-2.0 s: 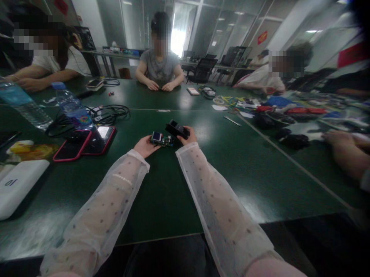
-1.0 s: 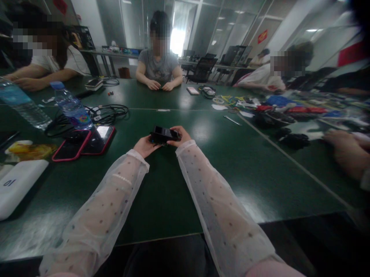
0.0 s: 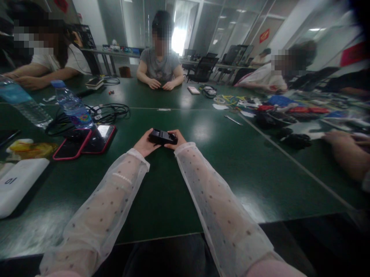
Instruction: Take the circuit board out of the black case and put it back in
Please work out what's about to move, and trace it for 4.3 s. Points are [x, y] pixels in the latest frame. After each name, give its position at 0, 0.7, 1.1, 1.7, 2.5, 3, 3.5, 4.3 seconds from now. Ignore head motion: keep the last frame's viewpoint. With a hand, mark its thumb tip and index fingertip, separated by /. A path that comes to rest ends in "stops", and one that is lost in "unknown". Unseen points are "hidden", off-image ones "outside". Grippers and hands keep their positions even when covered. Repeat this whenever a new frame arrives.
black plastic case: [164, 137] [166, 136] [175, 127] [180, 131] [183, 131] [182, 131] [175, 127] [163, 138]
right hand: [165, 147]/[168, 134] [166, 146]/[169, 133] [173, 136]/[178, 125] [178, 138]/[188, 126] [182, 135]/[189, 126] [182, 136]/[187, 129] [178, 133]/[183, 126] [179, 131]/[186, 121]

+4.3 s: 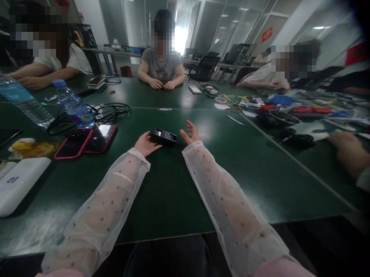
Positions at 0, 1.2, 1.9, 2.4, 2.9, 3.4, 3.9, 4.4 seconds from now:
black plastic case: [164, 138] [165, 138] [166, 138] [166, 138] [168, 134] [185, 127] [186, 130] [186, 130]
right hand: [180, 131]/[187, 121] [169, 145]/[171, 133] [169, 144]/[172, 133] [169, 144]/[172, 134] [172, 141]/[176, 131] [185, 134]/[192, 127] [185, 136]/[193, 129] [187, 132]/[195, 127]

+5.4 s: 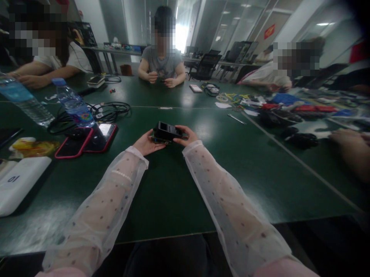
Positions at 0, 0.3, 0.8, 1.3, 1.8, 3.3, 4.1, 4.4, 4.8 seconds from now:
black plastic case: [171, 132] [167, 138] [167, 138] [167, 138] [167, 138] [179, 124] [189, 130] stops
right hand: [173, 140]/[176, 127] [172, 146]/[170, 133] [171, 145]/[170, 132] [171, 145]/[170, 131] [170, 146]/[171, 133] [180, 134]/[184, 123] [196, 128]/[202, 126] [201, 127]/[203, 127] [200, 127]/[202, 128]

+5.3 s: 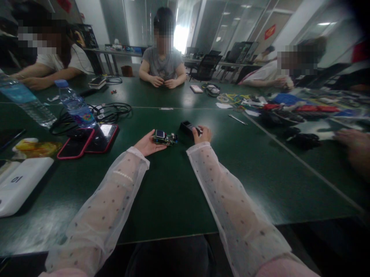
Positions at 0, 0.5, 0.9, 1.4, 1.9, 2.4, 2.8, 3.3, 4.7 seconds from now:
black plastic case: [190, 131] [190, 130] [186, 125] [172, 133] [172, 133] [168, 139] stops
right hand: [194, 129]/[198, 127] [189, 134]/[196, 128] [187, 131]/[192, 123] [175, 138]/[176, 126] [176, 139]/[176, 126] [172, 146]/[171, 134] stops

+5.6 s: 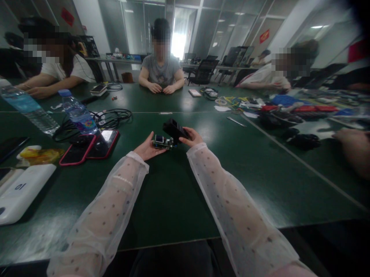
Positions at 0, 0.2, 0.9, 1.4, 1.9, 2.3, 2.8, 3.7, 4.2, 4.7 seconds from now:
black plastic case: [176, 131] [184, 131] [188, 134] [189, 134] [189, 134] [189, 134] [183, 128] [171, 139] stops
right hand: [179, 139]/[182, 129] [183, 136]/[190, 128] [186, 140]/[195, 132] [186, 139]/[195, 131] [187, 140]/[195, 132] [187, 139]/[195, 132] [184, 135]/[189, 126] [173, 145]/[175, 133] stops

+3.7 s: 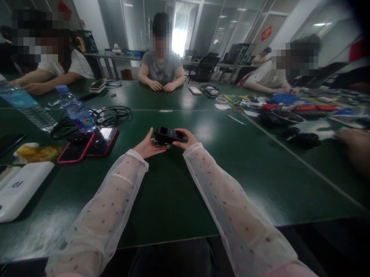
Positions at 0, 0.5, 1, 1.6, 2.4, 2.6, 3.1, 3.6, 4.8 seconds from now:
black plastic case: [171, 137] [170, 136] [170, 138] [167, 142] [167, 141] [167, 142] [167, 142] [167, 142] [188, 127]
left hand: [153, 128]/[165, 138] [153, 129]/[164, 135] [151, 128]/[165, 136] [160, 135]/[162, 135] [160, 133]/[163, 135] [159, 133]/[163, 135] [159, 132]/[163, 135] [159, 133]/[162, 135] [154, 130]/[164, 136]
right hand: [173, 144]/[175, 131] [173, 144]/[175, 131] [173, 146]/[174, 132] [170, 150]/[171, 137] [170, 150]/[171, 137] [170, 149]/[171, 137] [170, 150]/[171, 137] [170, 150]/[171, 137] [187, 133]/[193, 126]

